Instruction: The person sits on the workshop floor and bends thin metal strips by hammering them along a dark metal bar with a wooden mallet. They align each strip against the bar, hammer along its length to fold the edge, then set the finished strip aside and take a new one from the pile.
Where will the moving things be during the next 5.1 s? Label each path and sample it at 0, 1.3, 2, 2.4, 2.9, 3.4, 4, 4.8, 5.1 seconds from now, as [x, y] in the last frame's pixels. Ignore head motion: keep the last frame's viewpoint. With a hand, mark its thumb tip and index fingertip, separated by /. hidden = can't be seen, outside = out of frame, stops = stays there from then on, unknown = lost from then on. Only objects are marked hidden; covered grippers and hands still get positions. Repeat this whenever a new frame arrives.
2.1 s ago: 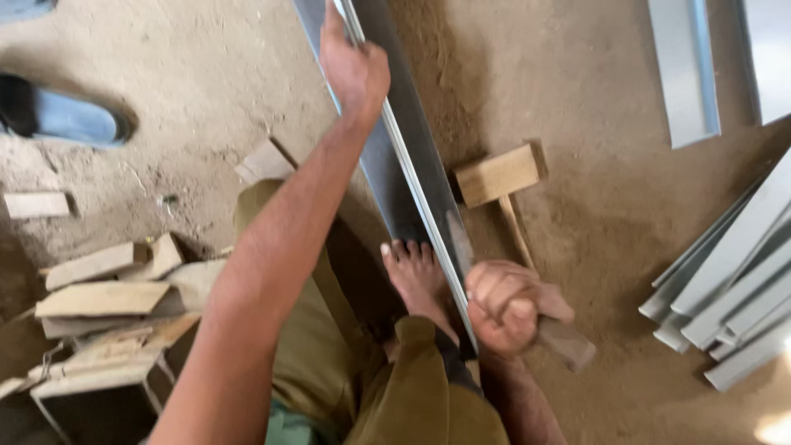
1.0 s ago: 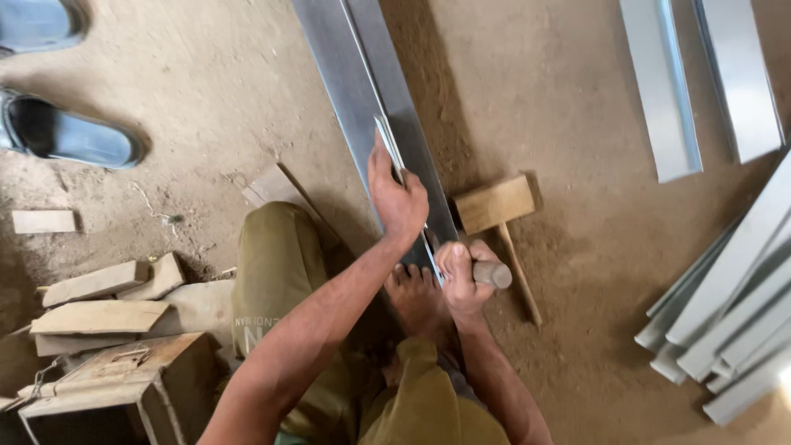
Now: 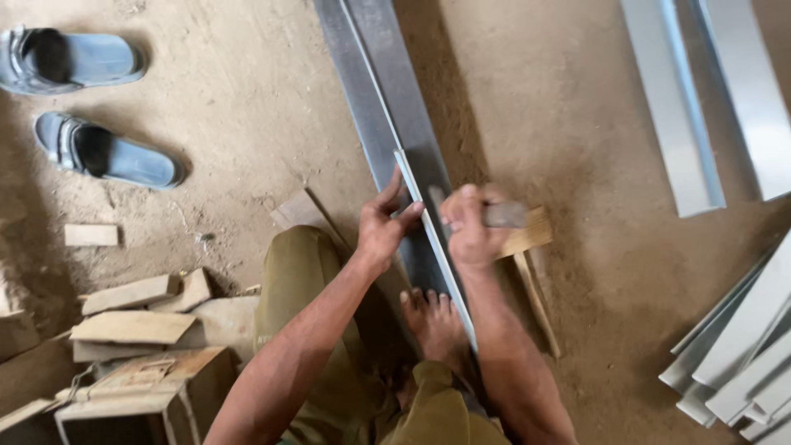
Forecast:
folded metal strip: [436, 247] [462, 258] [467, 216] [469, 216] [472, 216] [464, 143] [410, 150] [410, 163] [409, 158]
wooden mallet: [524, 237] [524, 237] [524, 237] [524, 237] [524, 237] [524, 237] [524, 237] [486, 193] [486, 232]
wide metal chisel: [480, 213] [505, 141] stops
thin metal rod: [371, 74] [348, 39] outside hidden hidden hidden hidden hidden hidden
left hand: [422, 212]/[399, 169] [449, 186]/[381, 146] [448, 174]/[453, 145] [442, 172]/[434, 146] [427, 161]/[440, 138] [472, 107]/[407, 47] [418, 88]/[383, 24] [414, 83]/[383, 28] [414, 80]/[384, 31]
right hand: [471, 191]/[476, 208] [536, 289]/[533, 275] [465, 242]/[464, 224] [516, 247]/[515, 234] [475, 270]/[472, 263] [484, 231]/[484, 216] [514, 290]/[547, 277] [506, 287]/[513, 302] [508, 318]/[517, 326]

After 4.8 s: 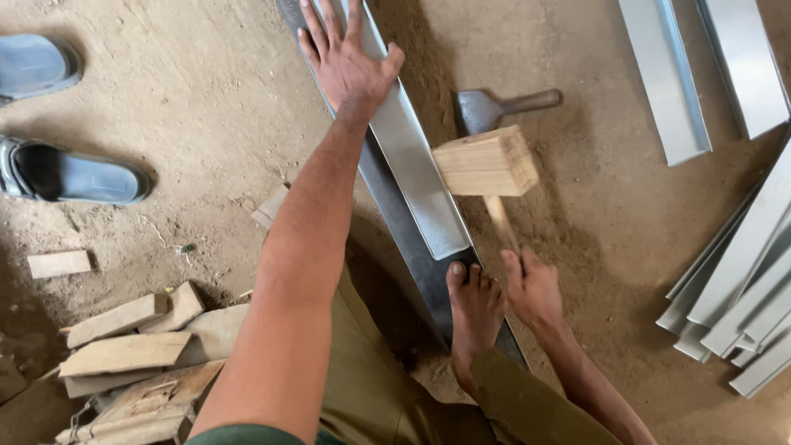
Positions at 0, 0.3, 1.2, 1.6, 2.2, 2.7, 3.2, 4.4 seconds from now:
folded metal strip: [398, 138] [396, 134] [394, 130] [395, 62] [433, 153] [425, 127] [422, 121] [423, 133]
wooden mallet: [487, 168] [487, 207] [525, 202] [525, 202] [525, 202] [525, 202] [525, 202] [530, 222]
left hand: [392, 50]/outside [392, 46]/outside [387, 47]/outside [405, 36]/outside [410, 86]/[401, 65] [401, 87]/[406, 53] [396, 78]/[399, 43] [378, 39]/[375, 20]
right hand: [510, 256]/[518, 270] [514, 286]/[523, 292] [501, 242]/[520, 221] [481, 228]/[486, 195] [458, 237]/[466, 202] [461, 239]/[468, 206] [455, 236]/[461, 203] [536, 302]/[541, 313]

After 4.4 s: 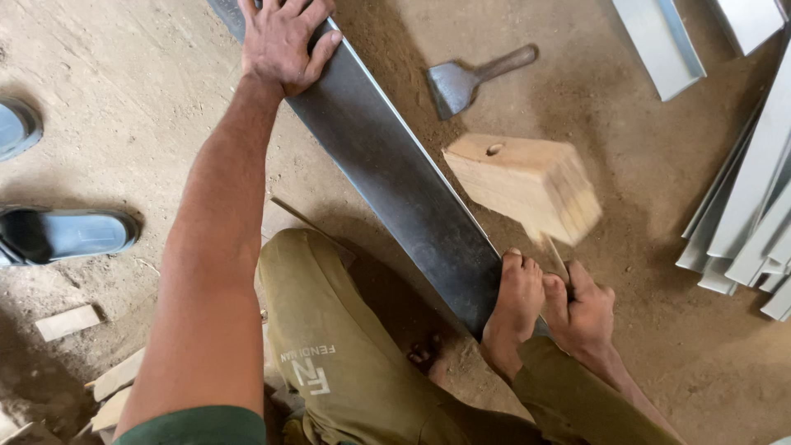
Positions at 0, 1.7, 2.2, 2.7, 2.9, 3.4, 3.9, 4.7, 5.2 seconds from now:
folded metal strip: [398, 121] hidden [397, 117] [395, 110] [396, 109] [394, 100] [393, 94] hidden hidden
wooden mallet: [524, 192] [540, 254] [525, 235] [495, 171] [512, 174] [520, 105] [575, 37] [532, 230] [504, 158]
right hand: [545, 271]/[553, 280] [569, 321]/[565, 321] [559, 301]/[561, 305] [538, 244]/[541, 251] [516, 233]/[525, 237] [495, 179]/[504, 186] [485, 137]/[490, 149] [551, 282]/[553, 284] [518, 227]/[533, 242]

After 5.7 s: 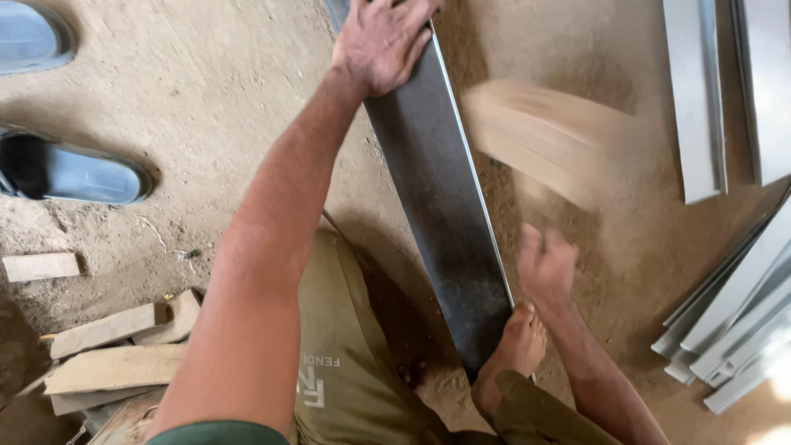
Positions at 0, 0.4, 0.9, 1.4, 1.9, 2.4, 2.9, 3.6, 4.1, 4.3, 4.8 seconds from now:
folded metal strip: [466, 142] [459, 125] [464, 145] [464, 152] [460, 143] [456, 144] [430, 65] [401, 64] [404, 67] [401, 53] [400, 50]
wooden mallet: [550, 146] [585, 55] [711, 101] outside outside [548, 83] [548, 83] [548, 83] outside outside outside
left hand: [426, 33]/outside [422, 36]/[436, 1] [450, 142]/[476, 113] [446, 120]/[458, 74] [441, 116]/[452, 70] [491, 221]/[474, 198] [491, 48]/outside outside outside outside outside
right hand: [530, 225]/[532, 247] [550, 186]/[536, 215] [558, 175]/[545, 179] [535, 111]/[518, 138] [504, 78]/[503, 108] [516, 305]/[512, 294] [489, 213]/[503, 191] [524, 178]/[561, 167] outside outside outside

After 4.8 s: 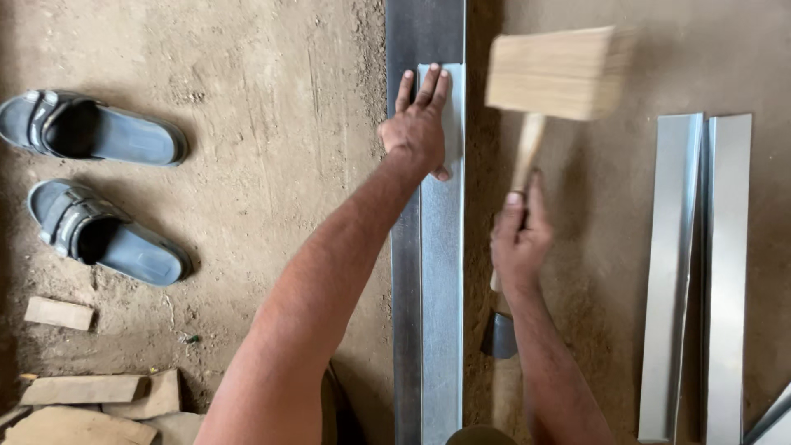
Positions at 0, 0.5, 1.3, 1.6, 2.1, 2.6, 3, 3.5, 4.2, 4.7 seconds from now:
folded metal strip: [441, 260] [442, 243] [443, 274] [441, 277] [442, 304] [445, 331] [444, 327] [442, 264] [461, 437] [421, 317]
wooden mallet: [551, 80] [575, 158] [554, 294] [517, 312] [551, 393] [556, 428] [503, 420] [523, 429] stops
thin metal rod: [465, 31] hidden hidden hidden hidden hidden hidden hidden [342, 200] outside
left hand: [445, 179]/[443, 69] [446, 176]/[448, 77] [487, 211]/[454, 152] [470, 219]/[457, 176] [468, 272]/[454, 228] [470, 334]/[460, 291] [468, 373]/[458, 330] outside/[430, 423] [423, 268]/[400, 230] unknown
right hand: [515, 193]/[532, 163] [524, 264]/[535, 235] [516, 381]/[511, 366] [502, 407]/[506, 380] outside outside outside [454, 372]/[465, 354] outside outside

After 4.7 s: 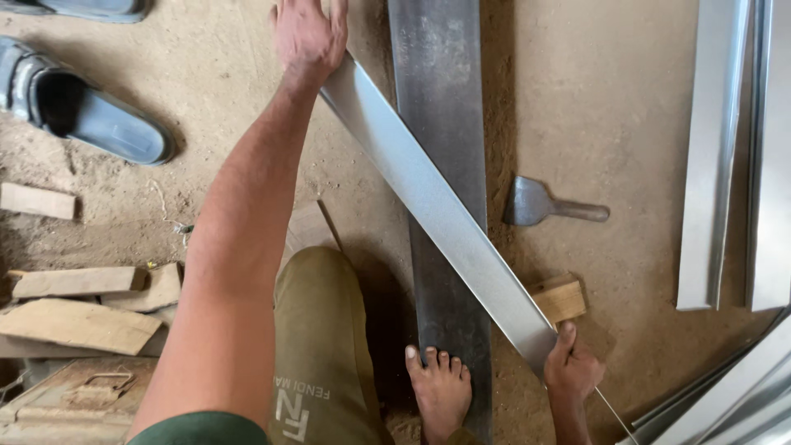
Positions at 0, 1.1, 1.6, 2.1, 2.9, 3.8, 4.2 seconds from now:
folded metal strip: [433, 204] [464, 172] [468, 153] [467, 147] [474, 111] [467, 145] [465, 141]
thin metal rod: [614, 414] outside outside outside outside outside outside
right hand: [416, 360]/[418, 350] [478, 353]/[479, 344] [475, 346]/[480, 339] [470, 339]/[476, 336] [482, 295]/[493, 277] [472, 322]/[482, 318] [470, 323]/[481, 312]

